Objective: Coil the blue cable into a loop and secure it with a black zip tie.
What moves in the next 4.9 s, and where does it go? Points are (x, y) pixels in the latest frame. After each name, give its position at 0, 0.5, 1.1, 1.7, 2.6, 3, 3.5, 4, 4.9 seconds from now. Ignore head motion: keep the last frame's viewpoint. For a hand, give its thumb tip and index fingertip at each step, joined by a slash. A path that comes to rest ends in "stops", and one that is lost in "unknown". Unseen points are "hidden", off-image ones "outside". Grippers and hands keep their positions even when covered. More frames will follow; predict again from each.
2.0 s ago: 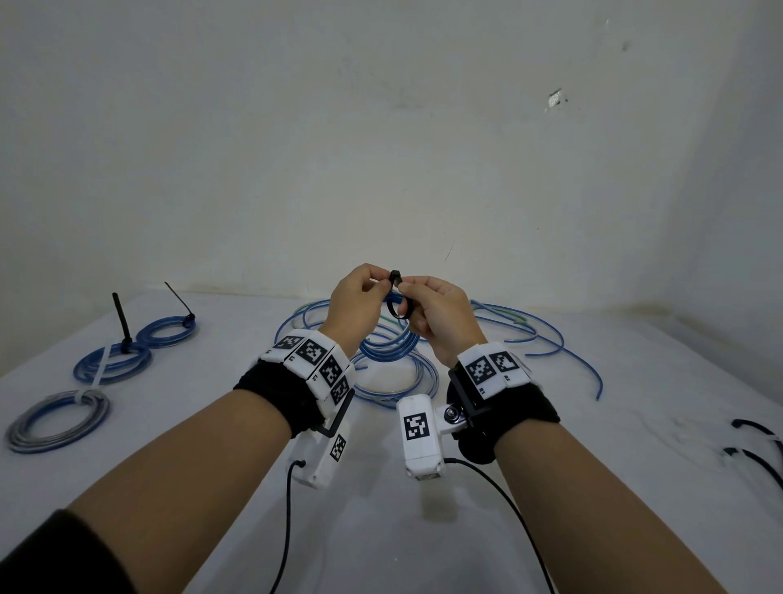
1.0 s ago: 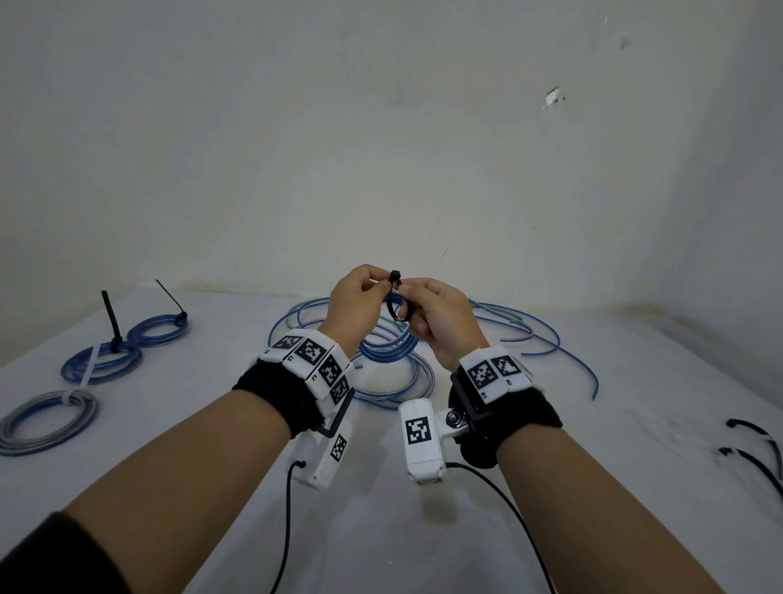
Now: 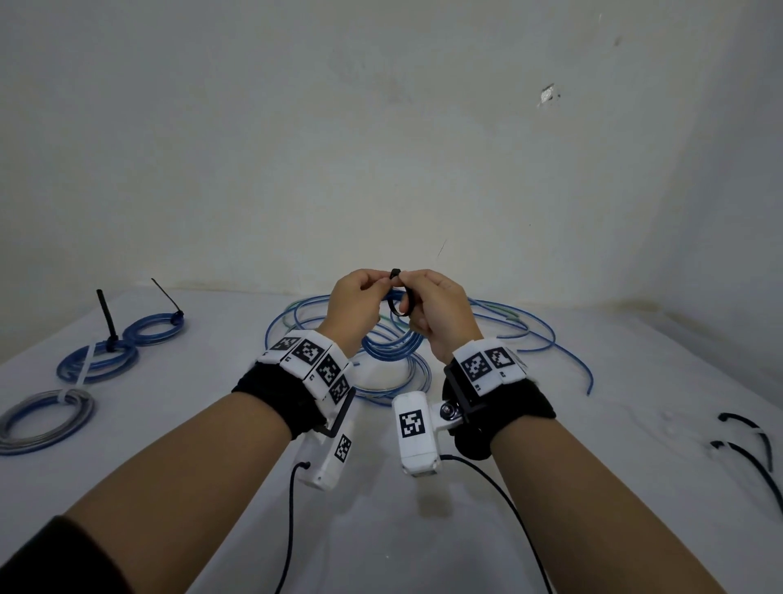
small coiled blue cable: (391, 332) (399, 352) (415, 348) (412, 347) (397, 344) (399, 349) (399, 348) (393, 345) (395, 329)
black zip tie: (399, 291) (407, 316) (424, 314) (420, 311) (417, 309) (423, 315) (429, 300) (421, 290) (422, 278)
left hand: (387, 277)/(393, 277) (395, 297)/(400, 304) (413, 293)/(421, 297) (411, 292)/(415, 296) (406, 300)/(409, 304) (411, 309)/(415, 314) (406, 296)/(408, 301) (394, 292)/(405, 295) (416, 300)/(413, 294)
right hand: (404, 278)/(396, 284) (413, 304)/(405, 309) (429, 303)/(420, 309) (426, 301)/(419, 308) (421, 295)/(416, 301) (432, 293)/(433, 299) (432, 286)/(429, 292) (423, 277)/(423, 283) (420, 271)/(417, 281)

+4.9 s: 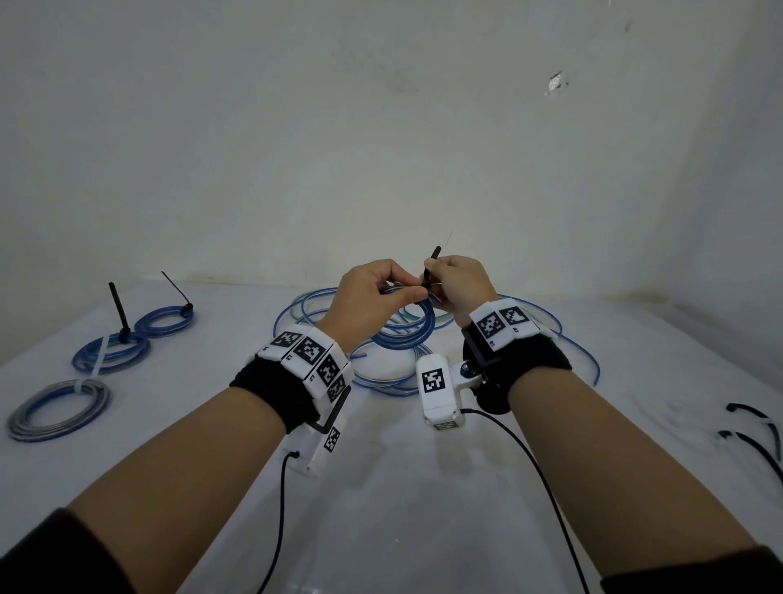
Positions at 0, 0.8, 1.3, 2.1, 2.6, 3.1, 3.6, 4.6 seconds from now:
small coiled blue cable: (403, 320) (392, 314) (387, 315) (355, 317) (338, 322) (321, 299) (302, 294) (258, 313)
black zip tie: (429, 269) (415, 255) (411, 252) (382, 252) (367, 258) (330, 263) (287, 243) (273, 268)
left hand: (424, 291)/(420, 285) (412, 282)/(408, 276) (402, 280)/(398, 272) (367, 276)/(366, 273) (350, 278)/(350, 277) (320, 250)/(320, 253) (286, 257)/(308, 259) (238, 304)/(242, 293)
right hand: (427, 262)/(425, 272) (407, 266)/(403, 278) (403, 263)/(402, 270) (371, 269)/(367, 281) (357, 270)/(353, 277) (354, 254)/(349, 268) (304, 252)/(303, 268) (279, 298)/(276, 302)

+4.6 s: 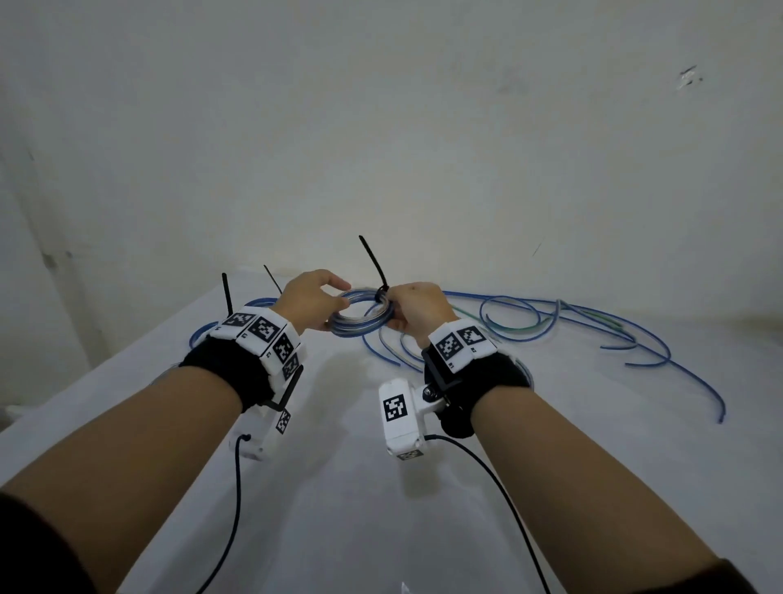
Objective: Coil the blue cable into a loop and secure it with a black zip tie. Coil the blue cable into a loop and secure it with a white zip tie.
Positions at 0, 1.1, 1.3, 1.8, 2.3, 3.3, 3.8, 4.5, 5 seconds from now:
small coiled blue cable: (360, 312) (287, 368) stops
black zip tie: (377, 268) (307, 334) (313, 330) stops
blue cable: (477, 375) (477, 375) (477, 375) (477, 375) (477, 375) (497, 343) (504, 354) (509, 353) (517, 350)
left hand: (346, 302)/(348, 291) (280, 352)/(272, 347) (282, 331)/(269, 331) (391, 308)/(386, 310) (484, 353)/(474, 351) (499, 311)/(493, 312) (505, 295)/(514, 317) (525, 276)/(543, 291) (517, 248)/(540, 248)
right hand: (383, 298)/(382, 303) (306, 363)/(312, 364) (322, 345)/(325, 336) (458, 348)/(467, 344) (518, 391)/(520, 379) (525, 302)/(520, 309) (550, 281)/(539, 285) (558, 288)/(555, 293) (535, 311)/(532, 310)

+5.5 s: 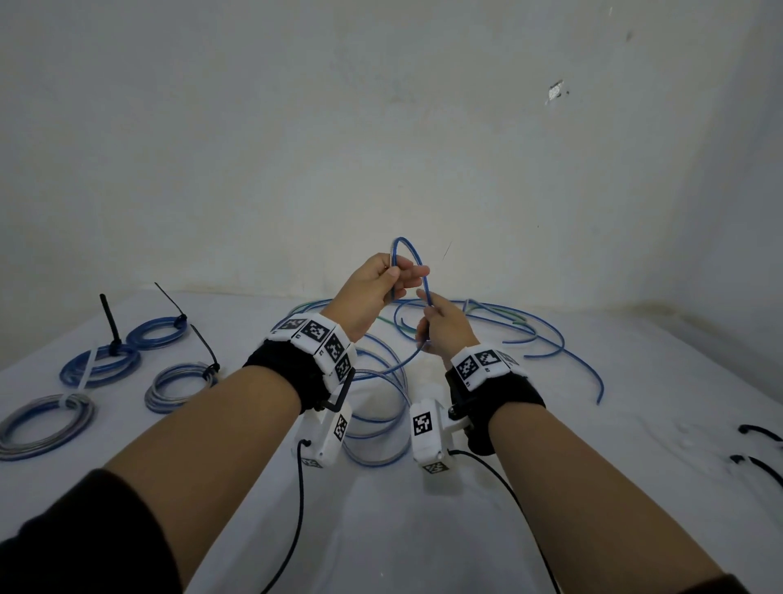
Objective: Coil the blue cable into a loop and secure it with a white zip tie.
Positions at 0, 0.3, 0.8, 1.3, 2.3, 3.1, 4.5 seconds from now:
blue cable: (393, 365) (396, 363) (394, 368) (387, 368) (407, 365) (415, 365) (406, 357)
left hand: (395, 269)/(411, 269) (385, 249)/(399, 245) (390, 258)/(401, 257) (373, 284)/(380, 286) (391, 288)/(399, 307) (398, 277)/(395, 305) (387, 271)/(375, 297)
right hand: (430, 310)/(418, 296) (424, 322)/(419, 323) (413, 310)/(406, 316) (408, 324)/(411, 324) (427, 292)/(419, 299) (441, 279)/(435, 281) (438, 279)/(436, 299)

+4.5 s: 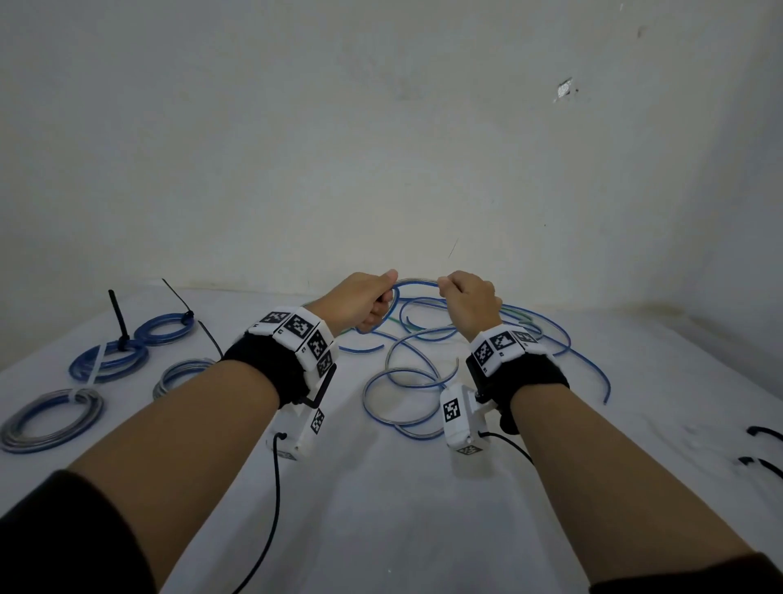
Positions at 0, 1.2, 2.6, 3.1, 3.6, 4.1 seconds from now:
blue cable: (412, 355) (409, 338) (400, 349) (406, 350) (402, 343) (400, 313)
left hand: (395, 269)/(383, 295) (383, 247)/(390, 259) (394, 259)/(394, 270) (380, 272)/(382, 295) (403, 273)/(397, 301) (406, 272)/(405, 313)
right hand: (445, 277)/(443, 297) (439, 279)/(429, 276) (412, 289)/(409, 294) (427, 281)/(428, 268) (427, 281)/(417, 276) (436, 287)/(423, 278)

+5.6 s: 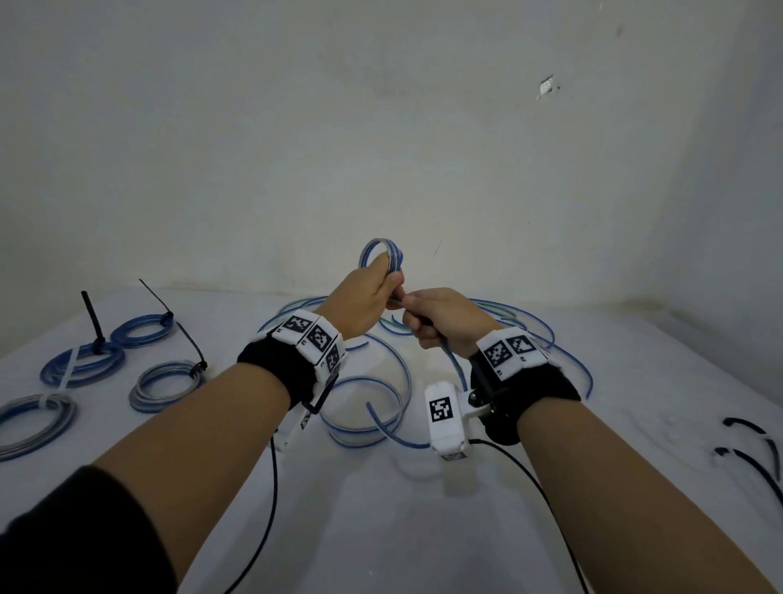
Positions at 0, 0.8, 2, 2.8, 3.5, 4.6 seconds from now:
blue cable: (389, 282) (372, 318) (387, 284) (393, 276) (403, 334) (520, 328)
left hand: (397, 270)/(395, 282) (382, 285)/(367, 327) (363, 243)/(385, 260) (371, 228)/(397, 259) (390, 263)/(402, 297) (514, 280)/(518, 300)
right hand: (403, 298)/(387, 308) (441, 288)/(420, 292) (414, 305)/(406, 302) (402, 314)/(397, 304) (404, 295)/(397, 291) (534, 290)/(527, 286)

